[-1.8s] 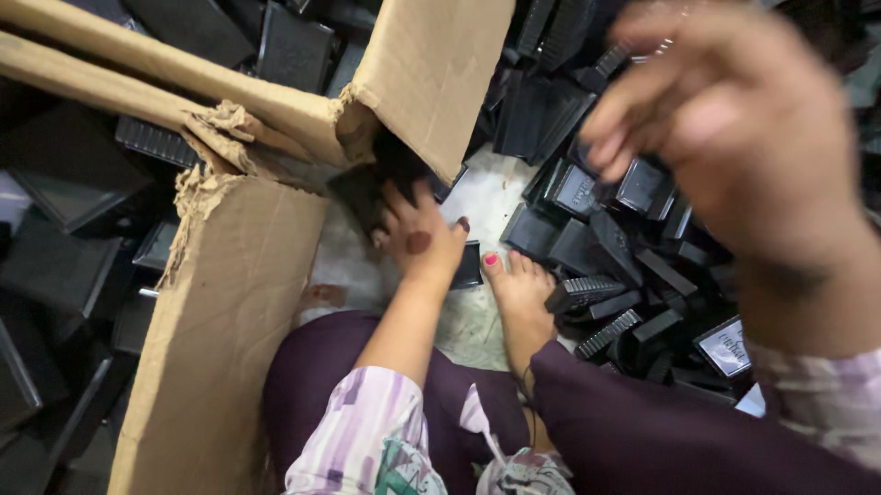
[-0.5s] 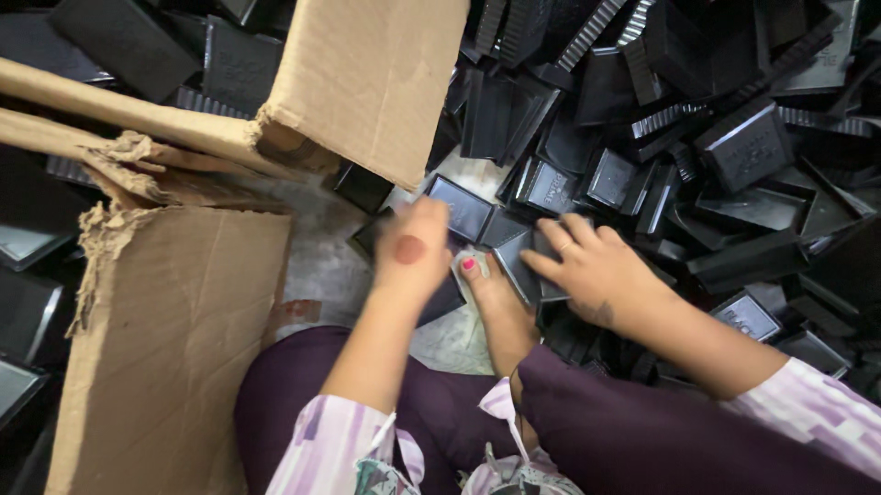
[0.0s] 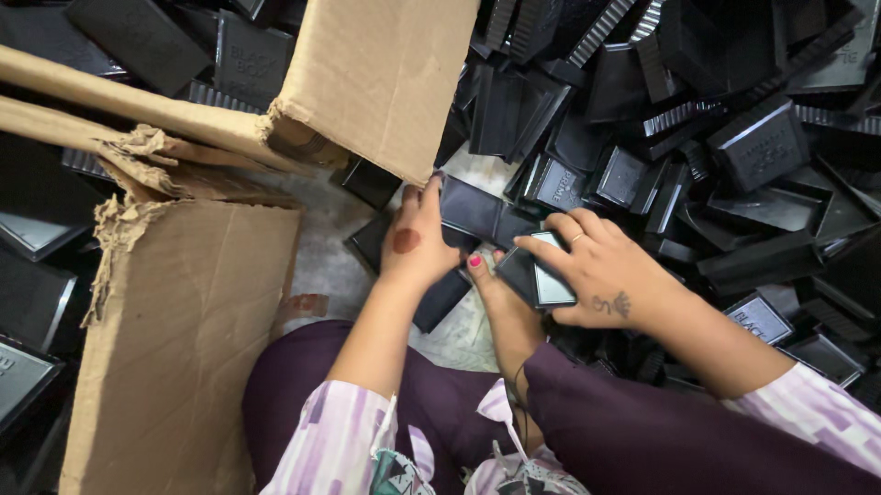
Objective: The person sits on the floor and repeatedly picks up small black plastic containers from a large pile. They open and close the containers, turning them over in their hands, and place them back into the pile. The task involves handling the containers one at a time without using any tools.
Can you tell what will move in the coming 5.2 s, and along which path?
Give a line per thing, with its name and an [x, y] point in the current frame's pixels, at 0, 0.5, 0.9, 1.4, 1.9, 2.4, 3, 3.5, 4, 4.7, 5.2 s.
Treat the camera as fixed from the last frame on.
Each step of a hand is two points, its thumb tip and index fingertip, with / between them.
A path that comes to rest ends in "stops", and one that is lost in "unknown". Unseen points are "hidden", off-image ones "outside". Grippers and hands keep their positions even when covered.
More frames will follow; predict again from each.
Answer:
black plastic container tray: [471, 209] [481, 225] [515, 243] [504, 246] [484, 245] [464, 244] [466, 257] [453, 379] outside hidden hidden
black ribbed container lid: [538, 271] [561, 232] [572, 208] [554, 199] [477, 241] [491, 249] [480, 262] [452, 381] outside hidden hidden
black ribbed container lid: hidden hidden hidden hidden hidden hidden hidden hidden hidden [381, 299] [416, 277]
black plastic container tray: hidden hidden hidden hidden hidden hidden hidden hidden hidden [416, 217] [438, 272]
left hand: [456, 253]/[434, 178] [484, 217]/[458, 169] [507, 281]/[528, 257] [491, 293]/[509, 261] [506, 206]/[498, 186] [472, 214]/[495, 211] [507, 277]/[507, 247] [436, 295]/[476, 319] [306, 66]/outside [339, 263]/[355, 247] [372, 254]/[406, 223]
right hand: [560, 315]/[517, 237] [558, 313]/[489, 266] [548, 268]/[567, 141] [521, 258]/[572, 154] [473, 285]/[492, 193] [476, 323]/[504, 183] [466, 342]/[477, 202] [456, 342]/[487, 309] [652, 87]/[693, 57] [412, 250]/[419, 213] [430, 316]/[446, 238]

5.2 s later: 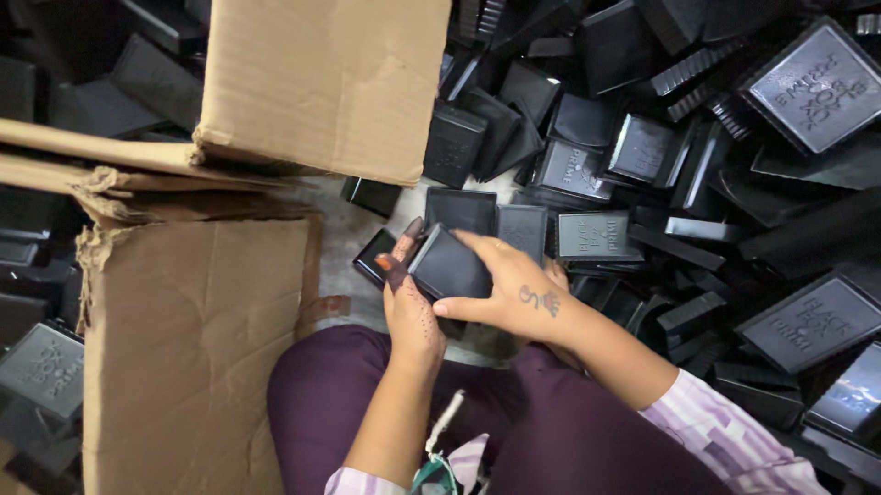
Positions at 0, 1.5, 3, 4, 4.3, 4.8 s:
black ribbed container lid: [429, 272] [431, 277] [241, 163] hidden hidden hidden
black plastic container tray: [450, 267] [436, 271] [246, 157] hidden hidden hidden
black plastic container tray: hidden hidden hidden [413, 216] [413, 238] [412, 269]
small black container half: [522, 230] [522, 230] [522, 230] [473, 323] [488, 341] [484, 347]
left hand: [377, 254]/[421, 221] [411, 251]/[416, 242] [216, 177]/[78, 165] [429, 240]/[378, 198] [421, 254]/[359, 219] [425, 293]/[399, 239]
right hand: [439, 311]/[460, 232] [464, 272]/[480, 265] [412, 146]/[405, 92] [483, 329]/[485, 302] [498, 337]/[486, 322] [491, 281]/[503, 190]

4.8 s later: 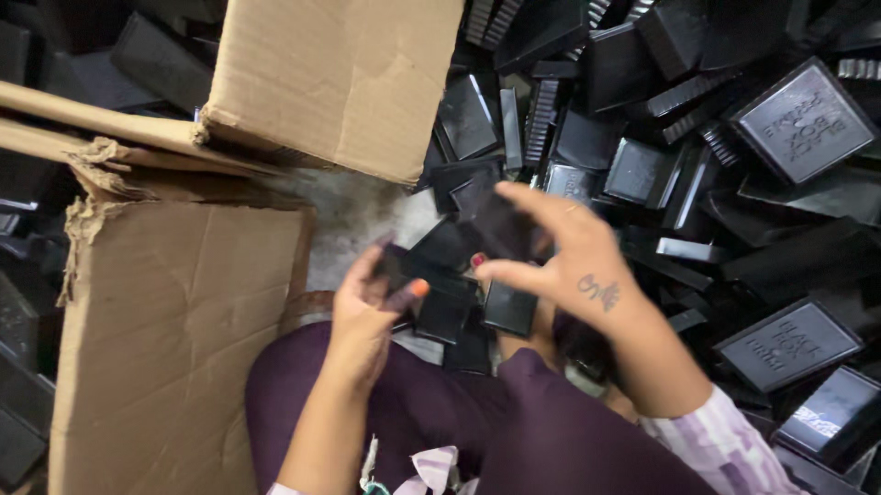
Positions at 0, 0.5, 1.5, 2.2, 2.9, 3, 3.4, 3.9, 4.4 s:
black plastic container tray: [403, 269] [419, 267] [124, 153] hidden hidden hidden hidden hidden hidden
black ribbed container lid: [497, 220] [457, 271] [107, 140] hidden hidden hidden hidden hidden hidden
black plastic container tray: [390, 305] [390, 305] [390, 305] [393, 282] [441, 257] [447, 275] [434, 264] [450, 273] [455, 265]
black ribbed container lid: hidden hidden hidden [525, 226] [498, 205] [482, 221] [465, 259] [466, 266] [472, 259]
left hand: [414, 294]/[392, 239] [438, 297]/[418, 239] [263, 218]/[203, 225] [419, 303]/[362, 262] [457, 296]/[425, 229] [465, 306]/[418, 212] [453, 307]/[438, 232] [455, 309]/[448, 233] [458, 296]/[445, 227]
right hand: [482, 287]/[499, 198] [466, 326]/[455, 245] [480, 262]/[493, 213] [497, 286]/[484, 219] [513, 265]/[520, 184] [503, 281]/[502, 201] [494, 316]/[483, 240] [498, 316]/[485, 245] [498, 309]/[488, 238]

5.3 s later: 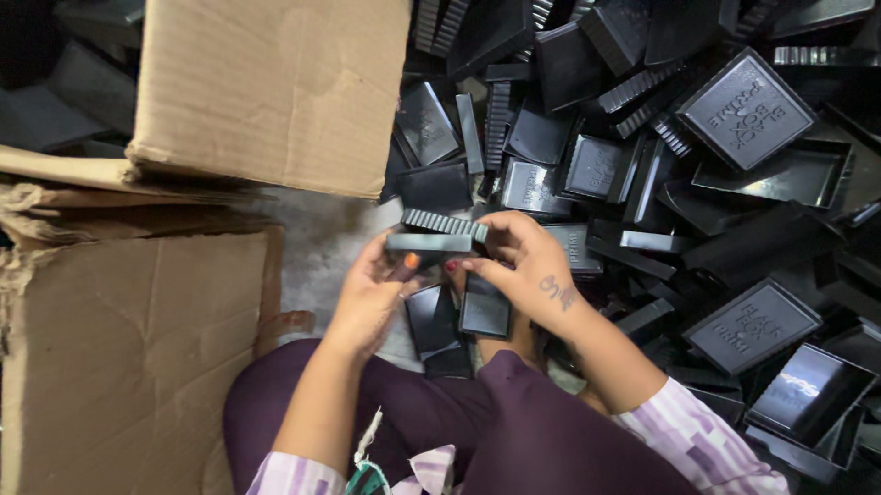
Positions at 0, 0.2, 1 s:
black plastic container tray: [429, 243] [421, 261] [420, 282]
black ribbed container lid: [446, 224] [428, 245] [431, 276]
right hand: [467, 263]/[474, 224] [464, 275]/[468, 245] [445, 319]/[444, 264]

